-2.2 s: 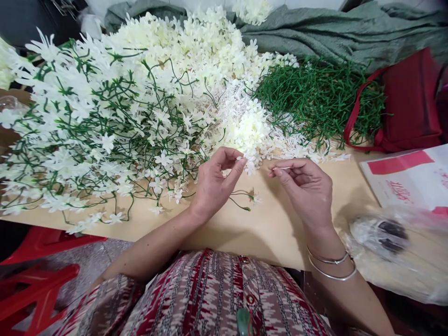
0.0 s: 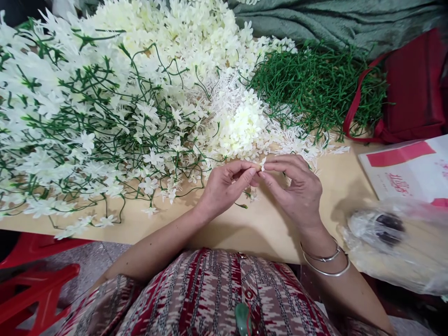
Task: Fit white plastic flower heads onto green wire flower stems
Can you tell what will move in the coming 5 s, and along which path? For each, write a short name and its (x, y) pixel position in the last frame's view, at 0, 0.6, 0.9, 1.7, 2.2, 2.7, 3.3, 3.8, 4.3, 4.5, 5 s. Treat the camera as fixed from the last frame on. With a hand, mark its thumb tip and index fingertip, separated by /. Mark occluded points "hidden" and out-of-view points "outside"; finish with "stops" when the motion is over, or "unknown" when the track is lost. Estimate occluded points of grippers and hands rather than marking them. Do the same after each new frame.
white plastic flower head: (262, 165) (257, 166) (260, 166) (256, 165) (254, 165) (254, 169) (259, 171) (254, 172) (257, 169) stops
left hand: (262, 172)/(264, 175) (264, 171)/(254, 176) (267, 173)/(259, 179) (257, 171)/(253, 176) (265, 169)/(253, 175) (255, 166)/(252, 168) (259, 173)/(257, 174) stops
right hand: (262, 173)/(260, 172) (261, 175)/(258, 170) (262, 174)/(261, 175) (258, 175)/(257, 176) (259, 185)/(252, 187) (268, 174)/(261, 171) (266, 173)/(267, 171) (260, 175)/(253, 168) stops

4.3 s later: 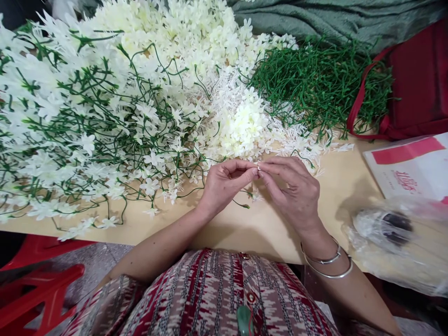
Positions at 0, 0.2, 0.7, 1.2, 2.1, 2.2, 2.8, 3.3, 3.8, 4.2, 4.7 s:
white plastic flower head: (258, 168) (258, 167) (257, 167) (258, 166) (257, 166) (257, 165) (264, 167) (264, 167) (265, 168) (253, 160) (249, 163)
left hand: (264, 173)/(260, 171) (264, 171)/(260, 171) (264, 171)/(257, 172) (264, 171)/(258, 173) (261, 172)/(258, 175) (260, 173)/(257, 175) (262, 172)/(258, 168) (264, 171)/(255, 173) (266, 169)/(258, 172) (256, 161)/(250, 164) (250, 163)/(247, 162)
right hand: (261, 172)/(257, 169) (262, 171)/(258, 168) (261, 172)/(257, 169) (261, 173)/(259, 167) (259, 176)/(257, 173) (259, 176)/(258, 174) (266, 167)/(271, 169) (278, 160)/(275, 158) (268, 171)/(270, 177) (276, 166)/(273, 159) (259, 170)/(253, 167)

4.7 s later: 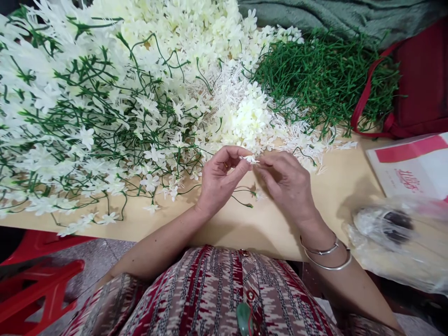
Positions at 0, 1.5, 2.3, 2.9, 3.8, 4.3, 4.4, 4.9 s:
green wire flower stem: (244, 194) (244, 194) (244, 194) (244, 194) (244, 194) (259, 198) (259, 197) (253, 180)
white plastic flower head: (251, 160) (264, 163) (265, 164) (266, 163) (295, 154) (298, 157) (297, 160) (267, 180)
left hand: (252, 159)/(249, 158) (268, 161)/(259, 167) (267, 164)/(263, 168) (263, 167)/(264, 168) (241, 206)/(243, 205) (257, 207)/(253, 207) (258, 199)/(256, 202) (256, 178)/(252, 182)
right hand: (260, 167)/(254, 164) (270, 168)/(271, 171) (267, 168)/(271, 172) (269, 166)/(273, 163) (290, 155)/(300, 157) (293, 157)/(298, 157) (293, 159)/(296, 159) (264, 178)/(264, 178)

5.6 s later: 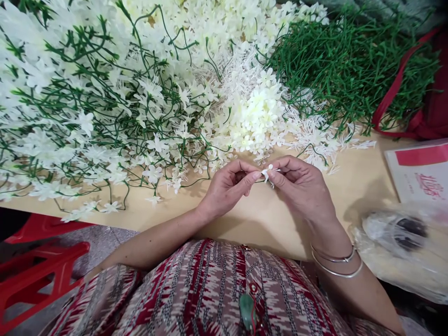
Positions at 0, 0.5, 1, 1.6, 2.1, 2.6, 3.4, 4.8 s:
green wire flower stem: (258, 179) (255, 179) (248, 178) (253, 176) (254, 173) (252, 168) hidden hidden
white plastic flower head: (267, 175) (267, 173) (256, 173) (264, 173) (263, 176) (260, 175) hidden hidden
right hand: (262, 174)/(267, 173) (262, 173)/(266, 175) (256, 172)/(261, 176) (260, 173)/(265, 171) (260, 175)/(264, 177) (260, 174)/(265, 177) (286, 160)/(283, 154) (307, 142)/(309, 134)

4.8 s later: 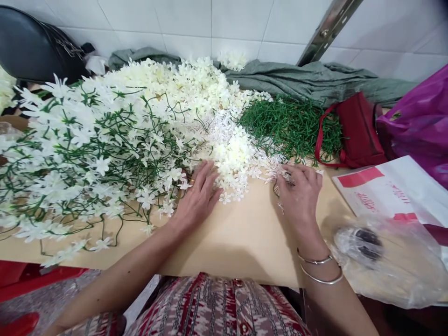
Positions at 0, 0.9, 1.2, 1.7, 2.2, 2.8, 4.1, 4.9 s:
green wire flower stem: hidden hidden hidden (247, 206) (238, 204) (248, 197) (259, 214) (246, 214)
left hand: (220, 190)/(222, 176) (201, 196)/(212, 183) (249, 218)/(251, 195) (238, 197)/(241, 198) (236, 196)/(240, 191) (240, 199)/(249, 201) (258, 223)/(262, 216) (244, 191)/(247, 188)
right hand: (278, 174)/(278, 168) (277, 175)/(278, 172) (257, 193)/(256, 187) (265, 184)/(267, 175) (261, 183)/(259, 183) (273, 178)/(271, 176) (274, 181)/(272, 178) (267, 184)/(265, 182)

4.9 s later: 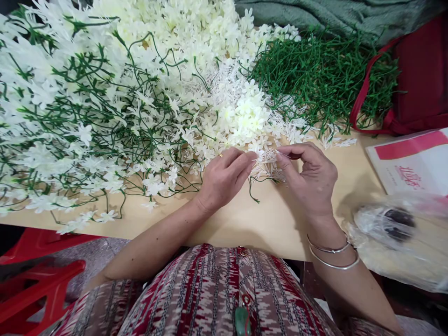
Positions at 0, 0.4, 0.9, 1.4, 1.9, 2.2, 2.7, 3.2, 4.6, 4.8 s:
green wire flower stem: (251, 190) (251, 190) (251, 190) (251, 190) (251, 190) (251, 190) (254, 180) (258, 167) (247, 195) (245, 195)
white plastic flower head: (256, 157) (253, 158) (253, 161) (261, 161) (264, 158) (265, 164) (311, 145) (293, 159) (261, 174) (257, 174)
left hand: (251, 164)/(254, 160) (250, 162)/(251, 160) (251, 161)/(246, 161) (256, 166)/(255, 164) (255, 167)/(260, 164) (262, 172)/(265, 164) (260, 209)/(259, 202) (256, 179)/(260, 175) (260, 177)/(254, 181) (257, 178)/(251, 180)
right hand: (279, 155)/(277, 153) (275, 159)/(276, 156) (257, 168)/(261, 168) (259, 164)/(273, 158) (261, 164)/(269, 154) (267, 163)/(269, 164) (306, 144)/(314, 145) (290, 160)/(291, 160) (254, 177)/(259, 177) (252, 175)/(258, 177)

